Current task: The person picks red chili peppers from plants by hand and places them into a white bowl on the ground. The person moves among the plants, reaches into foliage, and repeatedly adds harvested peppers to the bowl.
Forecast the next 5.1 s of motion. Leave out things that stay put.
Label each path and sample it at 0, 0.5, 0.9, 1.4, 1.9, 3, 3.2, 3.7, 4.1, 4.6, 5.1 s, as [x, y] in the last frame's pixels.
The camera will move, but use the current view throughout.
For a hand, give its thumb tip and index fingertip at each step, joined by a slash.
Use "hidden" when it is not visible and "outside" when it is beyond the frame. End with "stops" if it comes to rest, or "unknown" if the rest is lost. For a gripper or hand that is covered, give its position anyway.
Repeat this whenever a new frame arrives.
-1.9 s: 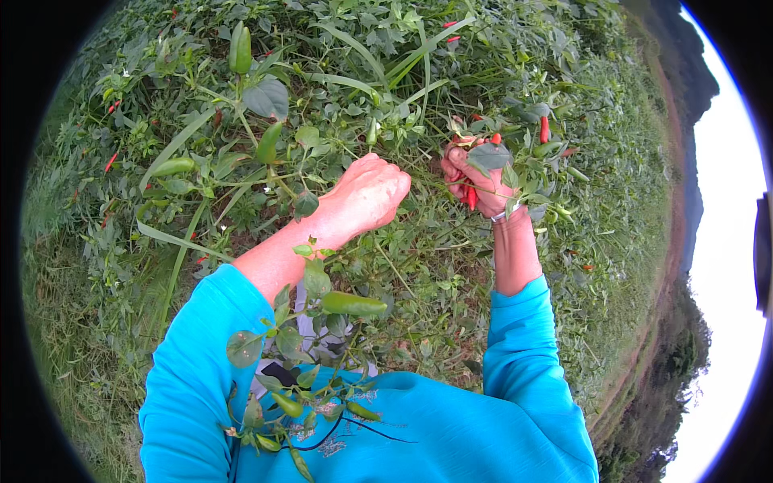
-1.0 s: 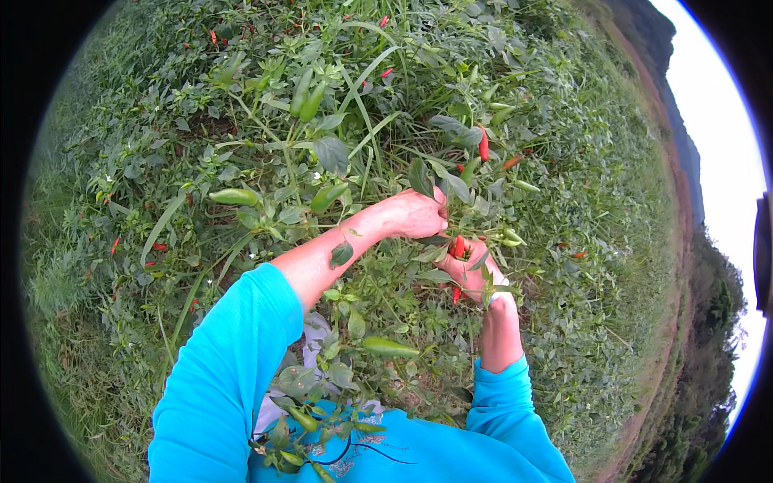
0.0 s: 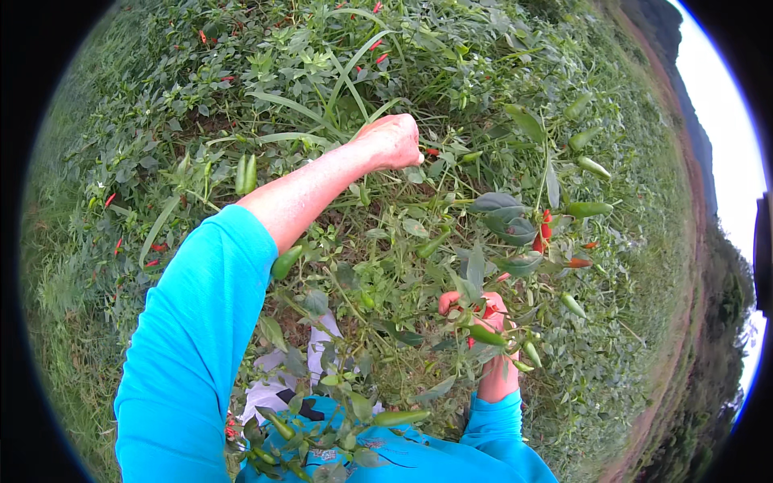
bunch of red chili peppers: [481, 316] [484, 337] [478, 343] [477, 312] [511, 276] [163, 431] [160, 425] [182, 397] [178, 347] [207, 319] [147, 359]
leafy chili sprig: hidden hidden hidden hidden [281, 56] [225, 481] [217, 475] [199, 482] [196, 432] [143, 409] hidden
left hand: [419, 156]/[404, 153] [456, 186]/[475, 171] [447, 194]/[453, 185] [351, 149]/[348, 149] [243, 67]/[237, 88] [155, 450]/[138, 417] [149, 442]/[145, 426] [155, 459]/[139, 434] [179, 431]/[172, 411] [150, 427]/[155, 407] [93, 333]/[114, 351]
right hand: [454, 317]/[449, 307] [471, 344]/[456, 337] [457, 344]/[450, 335] [461, 317]/[454, 310] [500, 259]/[495, 257] [164, 428]/[137, 416] [164, 427]/[145, 417] [146, 386]/[158, 374] [156, 341]/[155, 340] [169, 273]/[164, 279] [113, 341]/[128, 340]

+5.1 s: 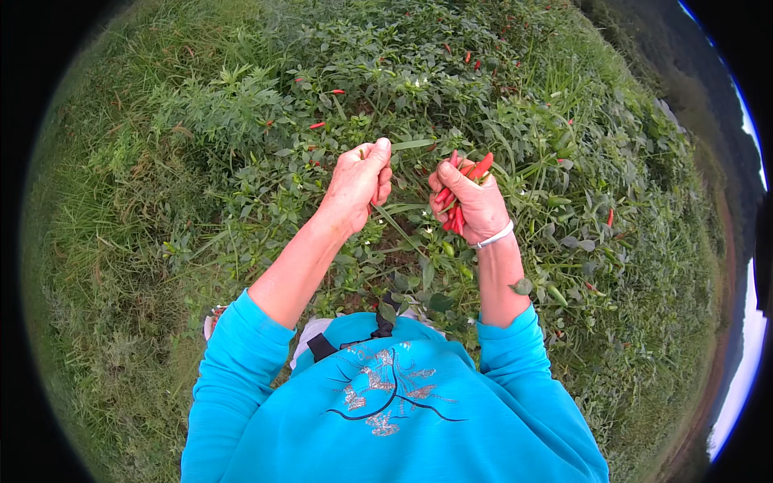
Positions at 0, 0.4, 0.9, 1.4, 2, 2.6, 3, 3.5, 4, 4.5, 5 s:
bunch of red chili peppers: [458, 196] [385, 209] [313, 235] [166, 336] [231, 331] [244, 323] [245, 323] hidden hidden hidden hidden
left hand: [385, 141]/[386, 168] [346, 161]/[362, 179] [277, 207]/[272, 209] [188, 358]/[193, 355] [236, 388]/[239, 387] [308, 374]/[308, 369] [299, 369]/[296, 365] [299, 365]/[299, 363] [301, 364]/[300, 362] [296, 358]/[293, 355] [190, 330]/[192, 327]
right hand: [446, 163]/[442, 175] [359, 204]/[363, 207] [291, 236]/[297, 240] [160, 342]/[166, 341] [223, 335]/[225, 330] [234, 324]/[237, 321] [236, 327]/[238, 320] [232, 347]/[234, 336] [231, 331]/[230, 317] [184, 347]/[186, 344] [206, 226]/[210, 228]

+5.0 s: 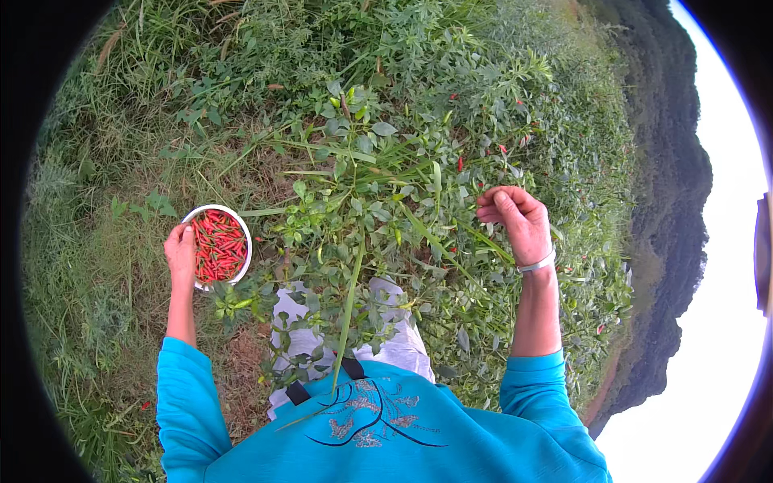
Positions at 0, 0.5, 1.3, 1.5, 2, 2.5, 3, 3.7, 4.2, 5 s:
bunch of red chili peppers: hidden hidden hidden hidden [476, 213] [454, 253] [460, 254] hidden hidden hidden
left hand: [189, 228]/[191, 224] [457, 147]/[448, 140] [471, 212]/[467, 205] [468, 217]/[462, 209] [463, 226]/[456, 216] [458, 225]/[453, 213] [456, 224]/[451, 213] [452, 225]/[445, 215] [452, 225]/[446, 215] [448, 230]/[441, 219]
right hand: [497, 194]/[485, 193] [500, 203]/[494, 204] [451, 194]/[454, 192] [442, 195]/[445, 192] [471, 196]/[465, 198] [450, 236]/[451, 234] [458, 248]/[461, 243] [452, 257]/[450, 251] [451, 265]/[452, 259] [450, 268]/[453, 266]

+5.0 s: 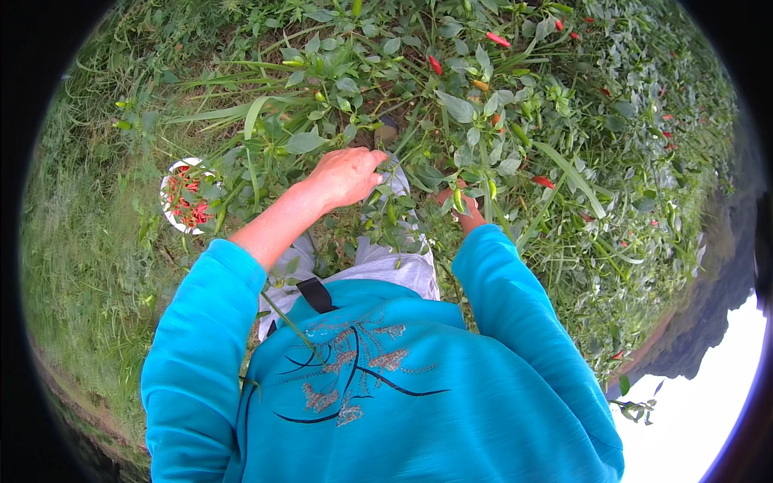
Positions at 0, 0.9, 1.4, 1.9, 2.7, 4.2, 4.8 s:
leafy chili sprig: hidden [534, 300] [496, 252] [457, 223] [433, 179] [523, 199] hidden
left hand: [377, 180]/[378, 158] [370, 183]/[371, 157] [492, 250]/[467, 232] [458, 177]/[437, 206] [408, 185]/[375, 202] [500, 236]/[462, 248] [495, 242]/[512, 209]
right hand: [441, 207]/[452, 202] [543, 298]/[530, 293] [502, 244]/[496, 232] [458, 252]/[450, 261] [528, 154]/[519, 162] [505, 243]/[498, 228] [487, 242]/[486, 226]

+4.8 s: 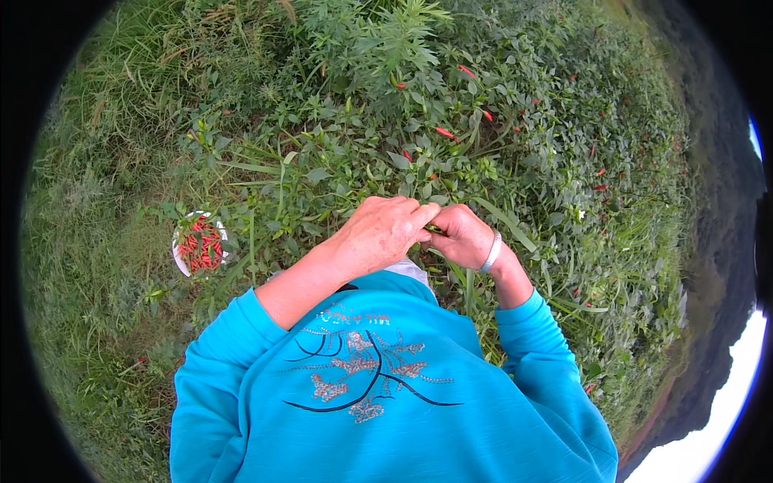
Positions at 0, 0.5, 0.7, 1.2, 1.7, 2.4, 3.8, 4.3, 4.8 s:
left hand: [421, 235]/[426, 210] [399, 258]/[393, 257] [401, 266]/[386, 265] [390, 262]/[379, 264] [415, 189]/[415, 165] [430, 257]/[430, 240] [432, 134]/[421, 140] [437, 171]/[418, 181] [444, 139]/[439, 135]
right hand: [418, 241]/[418, 234] [462, 141]/[467, 141] [440, 134]/[448, 131] [431, 112]/[432, 122] [397, 125]/[398, 132] [421, 177]/[419, 174] [429, 155]/[434, 152] [482, 119]/[486, 117] [465, 153]/[469, 151]

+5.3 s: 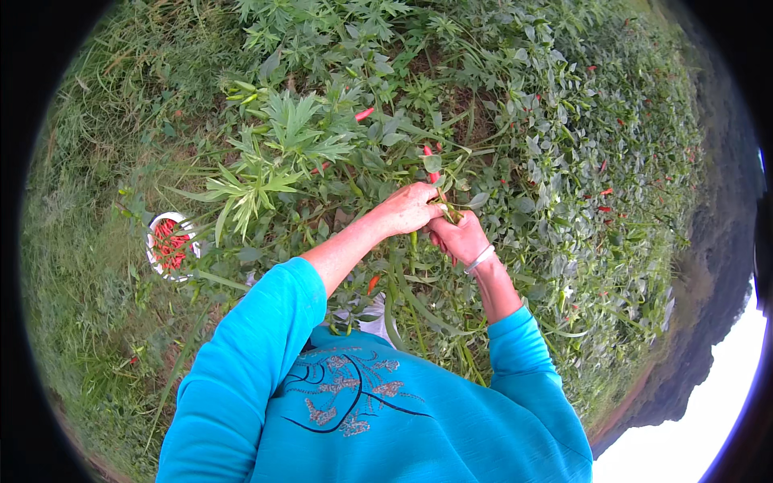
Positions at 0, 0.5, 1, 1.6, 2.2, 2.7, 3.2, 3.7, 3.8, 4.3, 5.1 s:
bunch of red chili peppers: [444, 245] [508, 220] [449, 233] [474, 260] [356, 162] [350, 194] [316, 242] [377, 103] [377, 106] [354, 106] [384, 49]
left hand: [447, 208]/[446, 201] [424, 224]/[425, 219] [415, 237]/[428, 236] [401, 255]/[416, 253] [396, 281]/[398, 282] [395, 282]/[393, 280] [394, 278]/[397, 273] [386, 279]/[386, 278] [385, 280]/[385, 279] [384, 282]/[379, 282] [376, 258]/[388, 250]
right hand: [430, 220]/[427, 233] [480, 206]/[485, 201] [442, 245]/[449, 244] [450, 238]/[449, 247] [351, 154]/[356, 146] [325, 193]/[336, 192] [289, 235]/[303, 243] [354, 77]/[359, 76] [353, 84]/[361, 81] [342, 85]/[345, 86] [366, 18]/[361, 17]

